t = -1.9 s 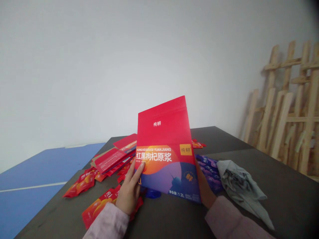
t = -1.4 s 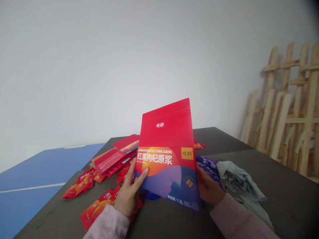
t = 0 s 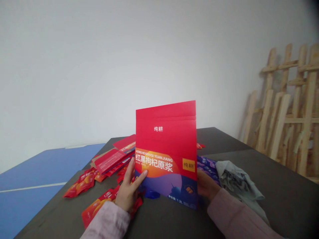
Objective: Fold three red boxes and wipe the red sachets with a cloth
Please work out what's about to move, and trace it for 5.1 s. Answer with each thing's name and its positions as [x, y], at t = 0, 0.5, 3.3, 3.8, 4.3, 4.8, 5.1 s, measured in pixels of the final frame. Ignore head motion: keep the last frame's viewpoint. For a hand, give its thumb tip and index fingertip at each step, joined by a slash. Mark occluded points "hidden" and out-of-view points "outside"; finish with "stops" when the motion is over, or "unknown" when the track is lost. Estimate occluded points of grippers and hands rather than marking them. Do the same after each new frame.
red printed cardboard box: [165, 155] [158, 158] [151, 163] [152, 162] [156, 160] [160, 158] [161, 158]
left hand: [140, 183]/[146, 173] [144, 178]/[140, 159] [137, 153]/[132, 149] [137, 151]/[132, 146] [140, 156]/[130, 142] [137, 171]/[142, 153] [134, 168]/[143, 155]
right hand: [183, 172]/[177, 165] [179, 173]/[174, 163] [175, 168]/[178, 148] [180, 178]/[183, 140] [179, 179]/[183, 144] [184, 180]/[183, 145] [186, 178]/[182, 146]

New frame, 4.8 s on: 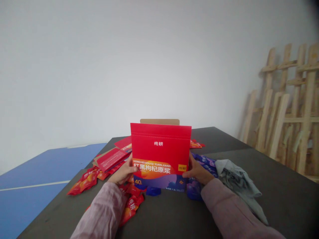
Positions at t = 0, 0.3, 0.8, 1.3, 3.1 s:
red printed cardboard box: [160, 157] [161, 157] [160, 158] [159, 158] [181, 130]
left hand: [138, 169]/[143, 152] [135, 166]/[143, 154] [133, 176]/[145, 156] [134, 181]/[142, 156] [166, 133]/[166, 129]
right hand: [183, 177]/[183, 144] [186, 175]/[182, 145] [186, 170]/[185, 142] [185, 181]/[179, 152] unknown

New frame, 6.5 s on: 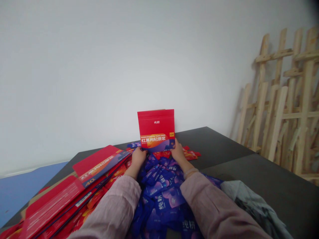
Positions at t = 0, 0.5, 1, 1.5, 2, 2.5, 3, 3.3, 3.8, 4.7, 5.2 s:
red printed cardboard box: [157, 131] [157, 129] [155, 129] [151, 136] stops
red printed cardboard box: [80, 181] [80, 181] [80, 181] [80, 181] [80, 181] [80, 181] [80, 181] [96, 179] [116, 180] [133, 172] [132, 169]
left hand: [145, 151]/[144, 149] [146, 152]/[147, 149] [141, 152]/[142, 150] [110, 171]/[111, 164] [107, 174]/[108, 176] unknown

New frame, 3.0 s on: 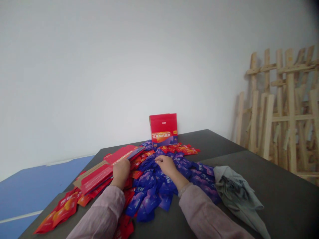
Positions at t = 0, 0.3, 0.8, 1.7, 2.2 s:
red printed cardboard box: [110, 166] [122, 163] [137, 163] [148, 158] [149, 155]
left hand: [125, 162]/[127, 165] [137, 164]/[139, 160] [147, 171]/[150, 160] [133, 174]/[143, 159] [136, 176]/[145, 159]
right hand: [156, 162]/[153, 161] [154, 159]/[153, 158] [158, 163]/[158, 160] [174, 154]/[170, 153] [176, 155]/[176, 145]

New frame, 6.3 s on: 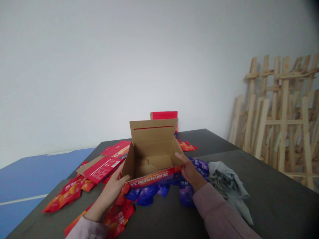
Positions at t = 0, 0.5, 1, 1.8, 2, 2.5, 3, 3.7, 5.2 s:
red printed cardboard box: [154, 159] [153, 158] [154, 157] [154, 158] [154, 158] [156, 157] [152, 154] [148, 148] [134, 136]
left hand: [134, 176]/[132, 160] [136, 170]/[135, 160] [136, 169]/[134, 158] [137, 174]/[131, 159] [136, 175]/[134, 169] [138, 179]/[135, 180] [133, 171]/[128, 175] [130, 166]/[130, 159] [120, 145]/[120, 139]
right hand: [175, 155]/[169, 145] [179, 153]/[174, 143] [180, 151]/[176, 142] [180, 151]/[178, 141] [179, 151]/[178, 141] [182, 150]/[178, 142] [181, 153]/[174, 144] [169, 159]/[167, 152] [150, 141]/[150, 138]

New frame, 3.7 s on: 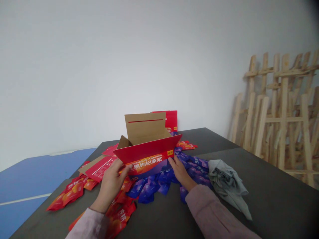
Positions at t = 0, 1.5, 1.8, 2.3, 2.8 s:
red printed cardboard box: [148, 147] [134, 135] [132, 136] [135, 134] [137, 132]
left hand: [131, 165]/[131, 159] [121, 145]/[121, 139] [120, 145]/[119, 140] [123, 141]/[122, 136] [127, 139]/[122, 130]
right hand: [169, 158]/[167, 151] [151, 141]/[150, 138] stops

